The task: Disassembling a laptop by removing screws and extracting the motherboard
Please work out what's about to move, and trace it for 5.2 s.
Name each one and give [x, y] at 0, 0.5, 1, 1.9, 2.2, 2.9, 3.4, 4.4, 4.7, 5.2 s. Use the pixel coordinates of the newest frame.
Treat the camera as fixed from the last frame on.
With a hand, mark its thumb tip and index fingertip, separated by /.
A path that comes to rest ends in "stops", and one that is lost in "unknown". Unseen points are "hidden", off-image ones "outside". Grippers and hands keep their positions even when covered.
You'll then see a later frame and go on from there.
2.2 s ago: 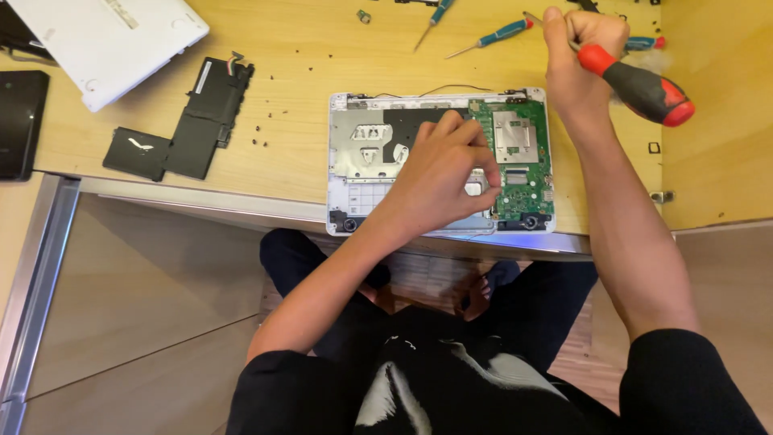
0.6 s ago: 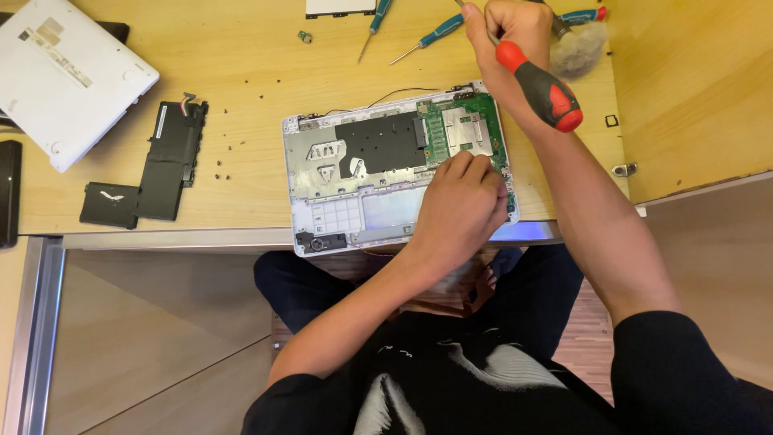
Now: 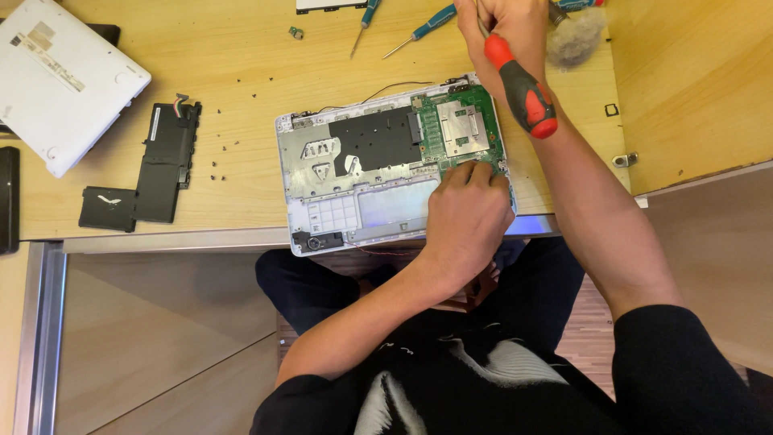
large red and black screwdriver: [508, 68] [507, 71] [508, 71] [509, 71] [508, 71] [500, 73] [494, 77] [483, 83] [487, 81] [488, 78]
left hand: [488, 205]/[490, 199] [488, 212]/[488, 210] [490, 202]/[490, 208] [492, 190]/[489, 198] [463, 203]/[490, 193] [483, 180]/[494, 169] [484, 193]/[488, 194] [498, 197]/[493, 204] [488, 192]/[500, 193] [493, 201]/[502, 196]
right hand: outside/[501, 38] outside/[498, 40] outside/[501, 36] outside/[501, 36] outside/[504, 35] outside/[500, 40] outside/[497, 41] [452, 2]/[489, 48] outside/[493, 43] outside/[493, 39]

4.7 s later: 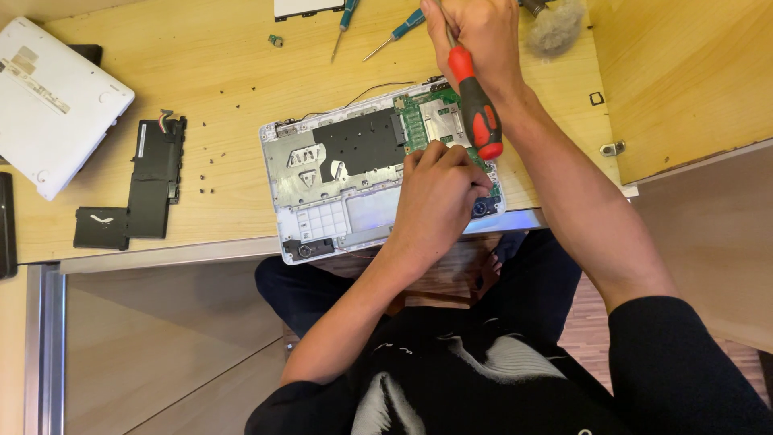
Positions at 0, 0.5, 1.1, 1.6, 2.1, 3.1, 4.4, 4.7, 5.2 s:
large red and black screwdriver: [465, 76] [467, 73] [466, 74] [480, 69] [672, 228] [627, 202] [540, 122] [528, 120] [557, 144]
left hand: [475, 188]/[487, 189] [479, 197]/[488, 192] [484, 193]/[485, 192] [481, 201]/[484, 200] [481, 206]/[482, 195] [478, 206]/[485, 190] [493, 186]/[492, 183] [484, 181]/[491, 172] [505, 186]/[508, 181]
right hand: outside/[468, 37] outside/[468, 34] outside/[465, 37] outside/[469, 36] [532, 160]/[568, 211] [509, 185]/[553, 215] [494, 191]/[492, 149] [494, 168]/[499, 158] [496, 180]/[498, 161]

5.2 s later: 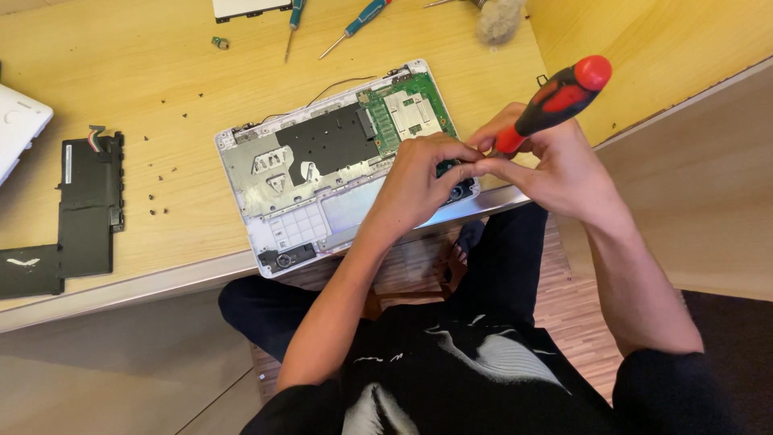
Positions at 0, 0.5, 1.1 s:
large red and black screwdriver: [529, 123] [521, 125] [532, 142]
right hand: [475, 165]/[476, 146] [467, 168]/[460, 143] [483, 172]/[472, 151]

